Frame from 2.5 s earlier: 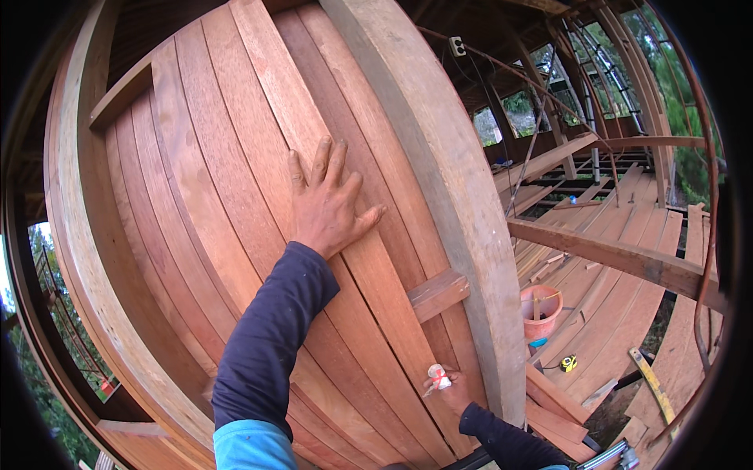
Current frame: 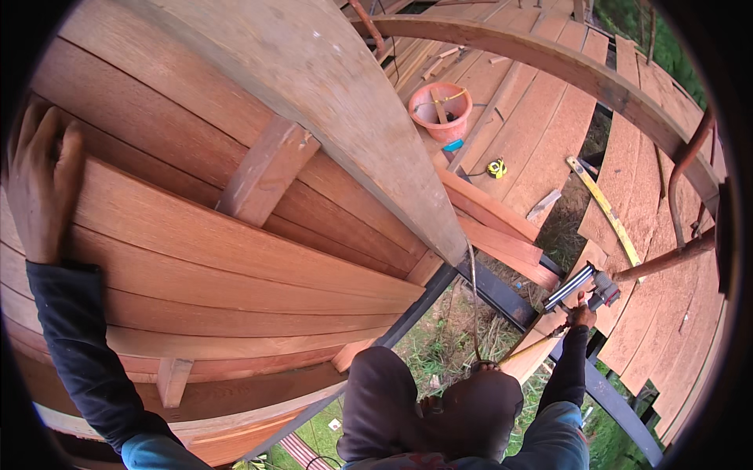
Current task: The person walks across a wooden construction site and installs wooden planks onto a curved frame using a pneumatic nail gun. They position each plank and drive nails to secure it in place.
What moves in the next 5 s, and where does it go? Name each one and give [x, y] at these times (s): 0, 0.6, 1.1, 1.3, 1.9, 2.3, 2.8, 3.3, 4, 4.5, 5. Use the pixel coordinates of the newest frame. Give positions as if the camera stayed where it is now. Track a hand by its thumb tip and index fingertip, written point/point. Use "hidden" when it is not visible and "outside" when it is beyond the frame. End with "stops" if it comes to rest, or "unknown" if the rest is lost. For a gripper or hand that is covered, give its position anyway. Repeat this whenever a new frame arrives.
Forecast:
silver and red pneumatic nail gun: [591, 290] [619, 206] hidden hidden hidden hidden hidden hidden hidden hidden hidden
reddish wooden plank: [224, 244] [31, 129] [50, 97] [58, 102] hidden hidden hidden hidden hidden [44, 99] [70, 95]
left hand: [63, 129]/[50, 114] [48, 127]/[45, 131] [39, 136]/[43, 140] [46, 140]/[53, 146] unknown
right hand: [584, 294]/[577, 304] [610, 262]/[609, 250] unknown

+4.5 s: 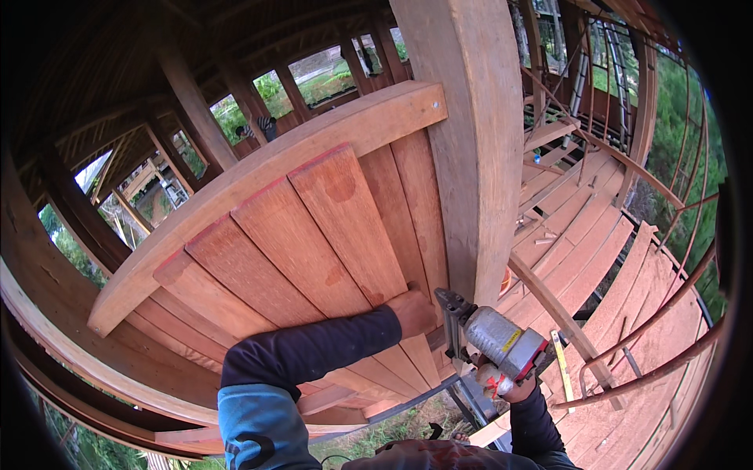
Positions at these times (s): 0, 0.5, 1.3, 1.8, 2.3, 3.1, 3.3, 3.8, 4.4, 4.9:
silver and red pneumatic nail gun: [494, 338] [496, 333] [490, 313] [405, 300] [389, 298] [425, 272] [413, 262] [403, 253] [406, 245] [446, 231]
reddish wooden plank: [375, 273] [377, 269] [376, 270] [362, 214] [360, 215] [368, 265] [368, 266] [375, 270] [384, 266] [390, 261]
left hand: [420, 320]/[414, 319] [424, 313]/[421, 312] [427, 313]/[423, 309] [434, 310]/[431, 305] [435, 312]/[432, 308] [434, 309]/[431, 306] [436, 308]/[434, 304] [441, 304]/[438, 301] [447, 300]/[444, 297] [430, 305]/[427, 303]
right hand: [485, 384]/[488, 349] [477, 378]/[481, 348] [468, 369]/[464, 334] [422, 358]/[422, 293] [406, 351]/[409, 284] [427, 333]/[434, 281] [420, 324]/[426, 274] [414, 316]/[415, 263] [402, 331]/[410, 279] [431, 304]/[446, 262]

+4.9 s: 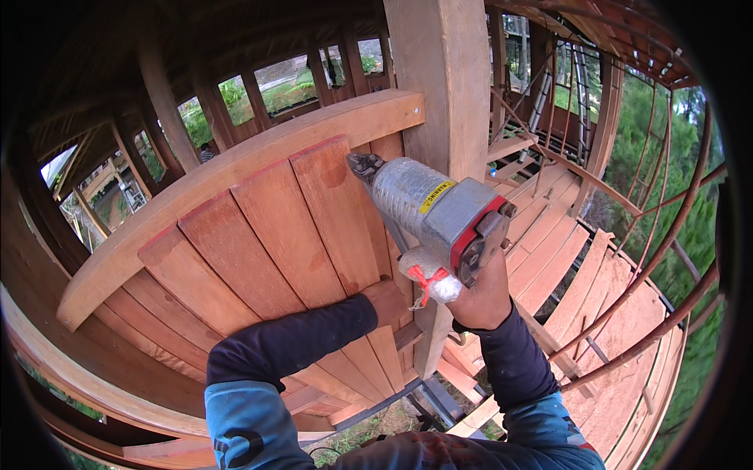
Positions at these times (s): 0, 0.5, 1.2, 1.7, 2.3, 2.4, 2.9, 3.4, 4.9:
silver and red pneumatic nail gun: [429, 211] [424, 202] [475, 297] [479, 360] [471, 375] [470, 377] [444, 376] [420, 380] [404, 383]
reddish wooden plank: [356, 261] [356, 260] [336, 269] [324, 290] [341, 298] [339, 301] [351, 314] [390, 354] [389, 356]
left hand: [397, 303]/[393, 301] [398, 301]/[394, 298] [383, 312]/[377, 309] [370, 327]/[373, 321] [379, 328]/[385, 321] [381, 329]/[385, 322] [381, 341]/[392, 328] [372, 352]/[395, 336] [377, 358]/[394, 335]
right hand: [418, 276]/[428, 239] [411, 269]/[419, 234] [468, 335]/[475, 310] [469, 383]/[477, 368] [461, 396]/[473, 378] [461, 399]/[472, 381] [436, 397]/[440, 386] [411, 398]/[416, 386] [400, 401]/[403, 391]

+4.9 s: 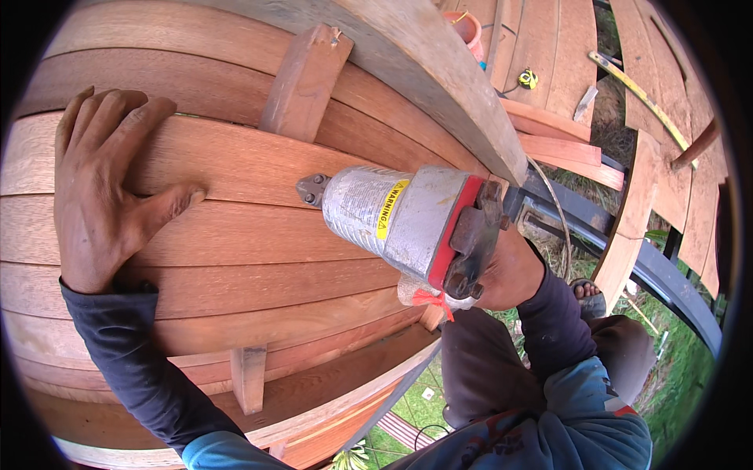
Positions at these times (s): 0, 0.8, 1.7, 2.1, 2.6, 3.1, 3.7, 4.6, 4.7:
silver and red pneumatic nail gun: [400, 220] [421, 209] [383, 210] [380, 206] [381, 207] [409, 175] [396, 187] [403, 150] [406, 151]
reddish wooden plank: [253, 167] [163, 157] [200, 159] [204, 159] [212, 161] [222, 157] [233, 166] [269, 176] [267, 179]
left hand: [193, 202]/[152, 103] [195, 190]/[163, 113] [190, 195]/[165, 104] [183, 191]/[162, 105] [182, 185]/[160, 106] [185, 172]/[159, 103] [192, 151]/[153, 110] [234, 140]/[212, 125] [232, 141]/[211, 125]
right hand: [424, 297]/[413, 255] [430, 283]/[427, 236] [407, 294]/[399, 241] [400, 288]/[393, 236] [401, 288]/[395, 244] [417, 262]/[421, 209] [400, 271]/[407, 206] [435, 234]/[418, 186] [436, 228]/[416, 187]

